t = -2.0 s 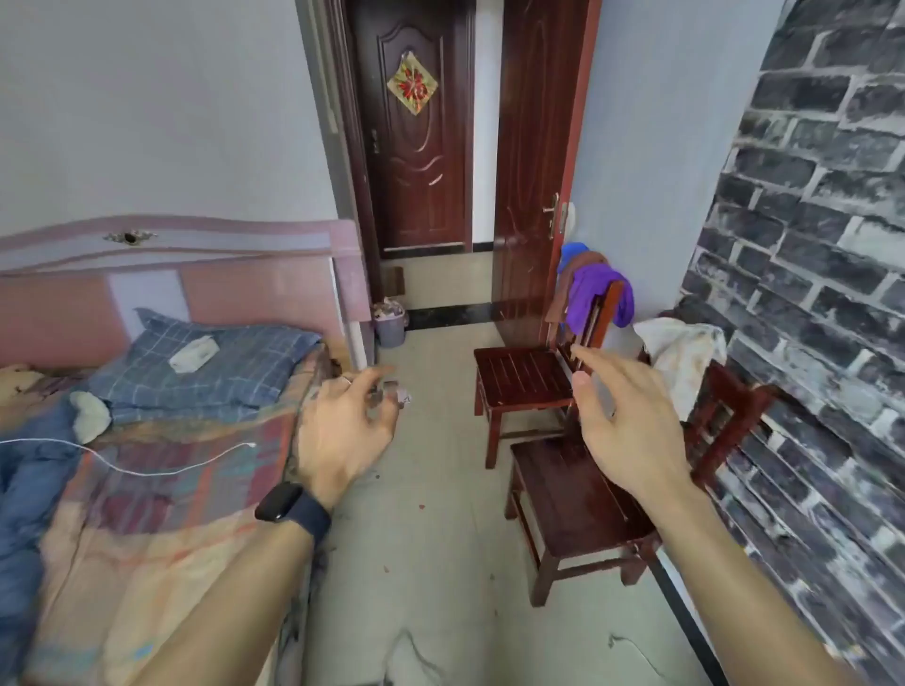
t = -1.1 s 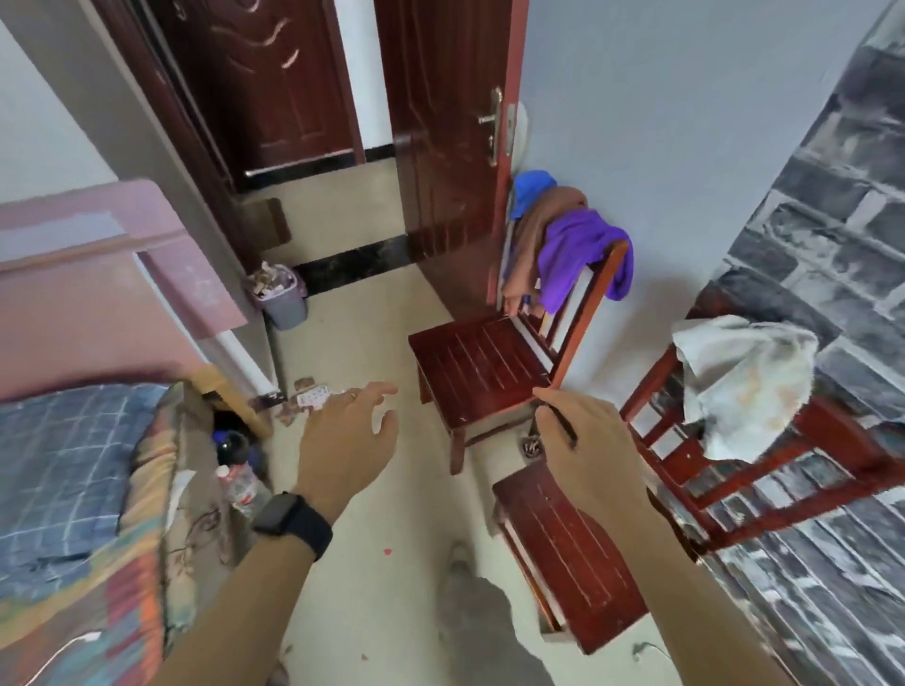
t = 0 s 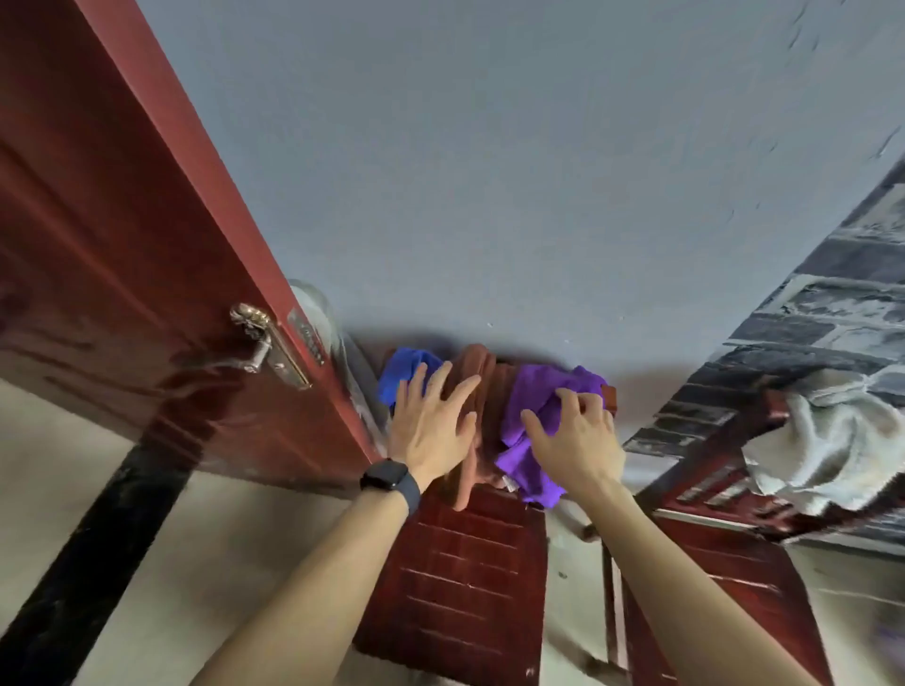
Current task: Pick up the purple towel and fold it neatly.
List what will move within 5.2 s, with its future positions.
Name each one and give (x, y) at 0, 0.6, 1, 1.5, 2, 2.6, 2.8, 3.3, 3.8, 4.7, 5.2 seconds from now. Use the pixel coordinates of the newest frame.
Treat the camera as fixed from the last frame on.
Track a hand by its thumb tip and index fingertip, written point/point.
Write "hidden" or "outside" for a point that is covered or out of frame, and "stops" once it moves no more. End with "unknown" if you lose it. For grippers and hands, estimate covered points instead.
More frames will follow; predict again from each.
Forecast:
purple towel: (537, 417) (588, 438) (577, 578) outside outside (457, 625) (450, 626) outside (462, 680) outside (444, 638)
left hand: (465, 418)/(470, 381) (486, 411)/(482, 363) (538, 562)/(538, 534) outside/(500, 671) outside (319, 627)/(290, 642) outside/(353, 682) (381, 676)/outside outside outside (325, 582)/(357, 611)
right hand: (526, 415)/(557, 397) (630, 432)/(634, 423) (663, 615)/(669, 602) (669, 668)/(670, 671) outside (558, 654)/(586, 634) (598, 580)/(631, 551) outside outside outside outside

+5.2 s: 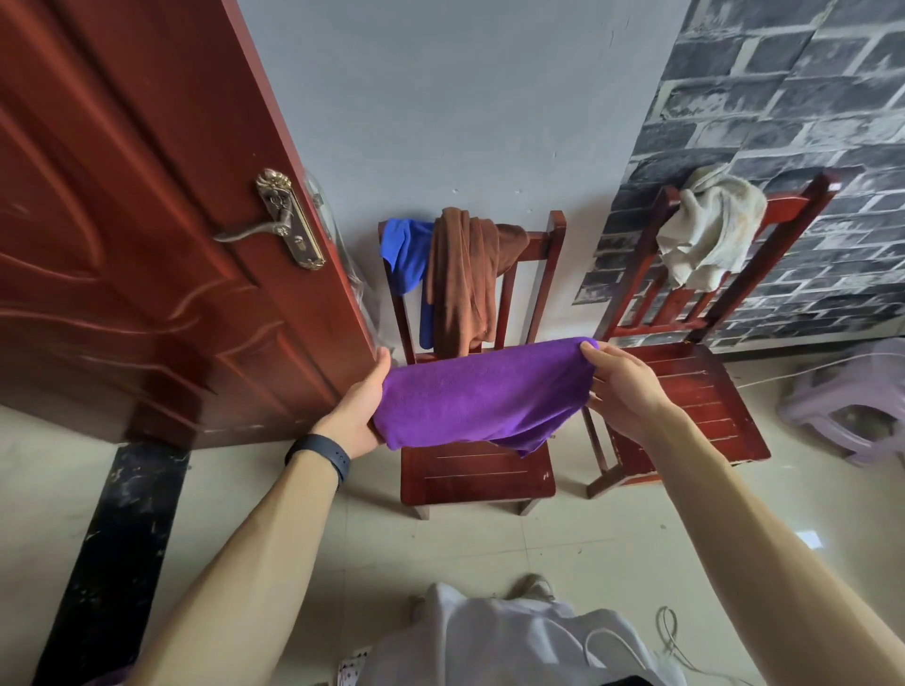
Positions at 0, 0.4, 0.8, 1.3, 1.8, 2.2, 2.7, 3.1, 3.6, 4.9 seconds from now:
purple towel: (485, 397) (474, 416) (472, 386) (457, 460) (509, 423) (532, 412) (514, 389) (492, 432) (483, 433) (482, 420)
left hand: (396, 351)/(421, 379) (395, 375)/(396, 372) (401, 350)/(403, 354) (393, 422)/(377, 446) (465, 410)/(463, 426) (450, 394)/(442, 396) (427, 391)/(420, 377) (396, 464)/(403, 449) (413, 404)/(410, 400) (420, 464)/(410, 475)
right hand: (578, 350)/(578, 358) (571, 354)/(567, 360) (577, 350)/(570, 350) (586, 373)/(580, 371) (599, 384)/(591, 385) (620, 385)/(616, 385) (604, 372)/(600, 371) (588, 444)/(584, 422) (549, 392)/(556, 391) (534, 492)/(535, 506)

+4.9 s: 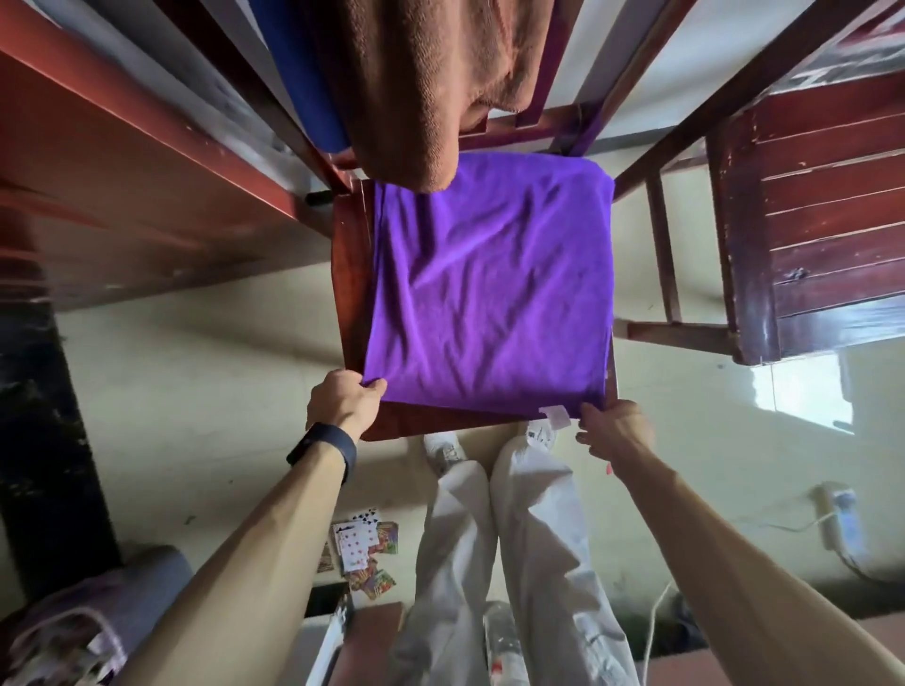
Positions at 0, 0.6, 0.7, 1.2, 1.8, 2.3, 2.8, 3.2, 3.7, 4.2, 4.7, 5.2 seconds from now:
purple towel: (491, 283) (493, 280) (491, 277) (495, 277) (497, 281) (515, 391) (531, 680) (491, 569) (481, 520) (457, 243) (464, 384) (460, 347)
left hand: (380, 381)/(366, 402) (385, 369)/(371, 375) (388, 366)/(366, 381) (396, 381)/(387, 383) (381, 386)/(379, 390) (267, 423)/(250, 444) outside/(88, 629) outside outside (104, 333)/(79, 346) (345, 490)/(337, 483) (338, 310)/(341, 316)
right hand: (584, 408)/(583, 425) (587, 389)/(594, 403) (586, 389)/(596, 401) (588, 389)/(594, 406) (605, 394)/(608, 409) (789, 382)/(817, 392) outside outside outside (874, 255)/(886, 218) (634, 457)/(631, 446) (582, 275)/(580, 287)

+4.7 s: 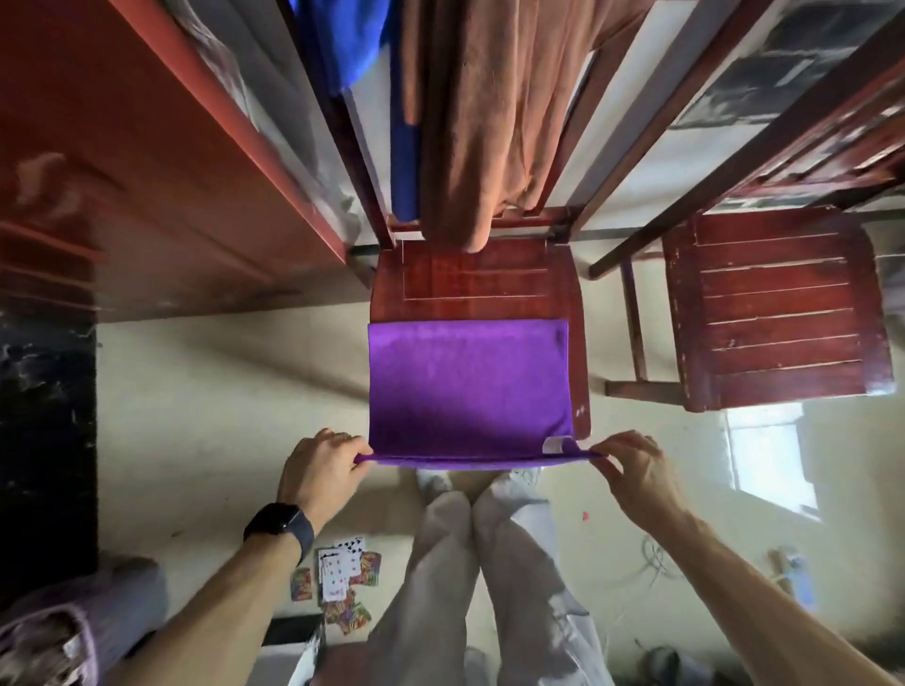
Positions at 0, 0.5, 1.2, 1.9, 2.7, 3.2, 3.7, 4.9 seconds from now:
purple towel: (471, 396) (467, 372) (464, 367) (466, 366) (498, 335) (495, 342) (496, 389) (497, 334)
left hand: (370, 471)/(365, 463) (377, 333)/(377, 339) (371, 313)/(370, 323) (444, 373)/(428, 335) (486, 358)/(485, 323) (457, 424)/(450, 429) (447, 450)/(456, 440) (488, 347)/(488, 309)
right hand: (599, 467)/(597, 458) (565, 326)/(563, 335) (563, 313)/(562, 324) (494, 351)/(502, 319) (525, 423)/(541, 417) (539, 419)/(543, 424) (560, 470)/(543, 458) (493, 343)/(499, 318)

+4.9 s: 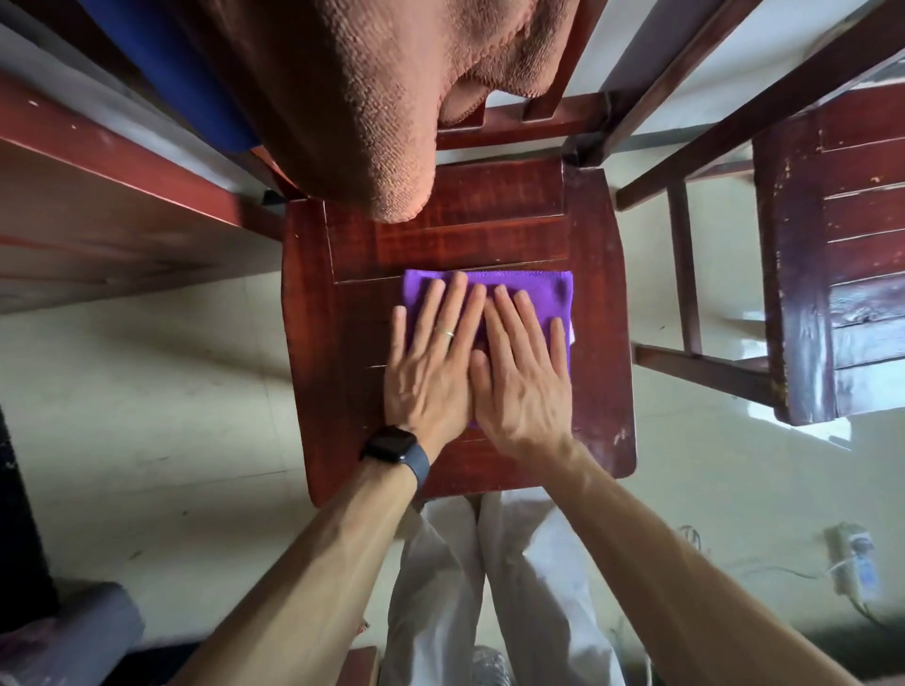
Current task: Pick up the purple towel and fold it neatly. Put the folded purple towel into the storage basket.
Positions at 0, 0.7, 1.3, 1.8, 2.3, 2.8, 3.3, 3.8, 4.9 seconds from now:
purple towel: (488, 332) (485, 351) (505, 370) hidden hidden hidden hidden hidden hidden
left hand: (475, 352)/(472, 292) (410, 334)/(383, 314) (419, 359)/(414, 330) unknown
right hand: (481, 352)/(491, 304) (541, 333)/(568, 324) (550, 368)/(571, 341) unknown

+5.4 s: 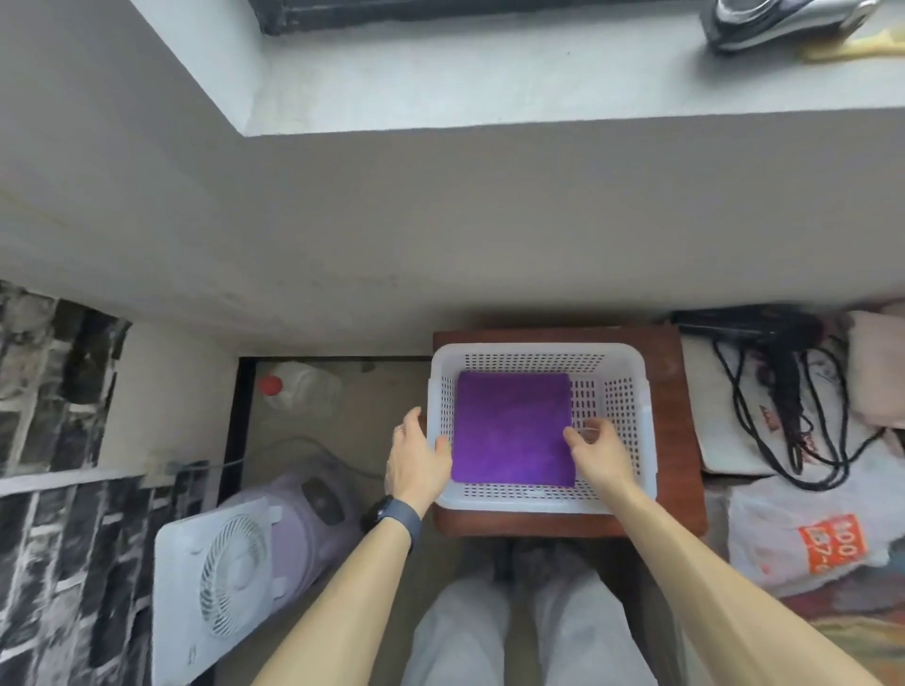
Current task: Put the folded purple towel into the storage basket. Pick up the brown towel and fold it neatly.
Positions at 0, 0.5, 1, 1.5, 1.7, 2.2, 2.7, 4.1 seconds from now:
purple towel: (512, 429) (508, 422) (513, 421) (526, 486) (526, 486) hidden hidden hidden
left hand: (441, 434)/(424, 410) (471, 435)/(462, 387) (494, 432)/(491, 385) (407, 508)/(395, 471) (278, 667)/(272, 626) unknown
right hand: (567, 425)/(586, 420) (557, 432)/(580, 404) (548, 428)/(550, 388) (530, 484)/(509, 454) (388, 605)/(358, 576) unknown

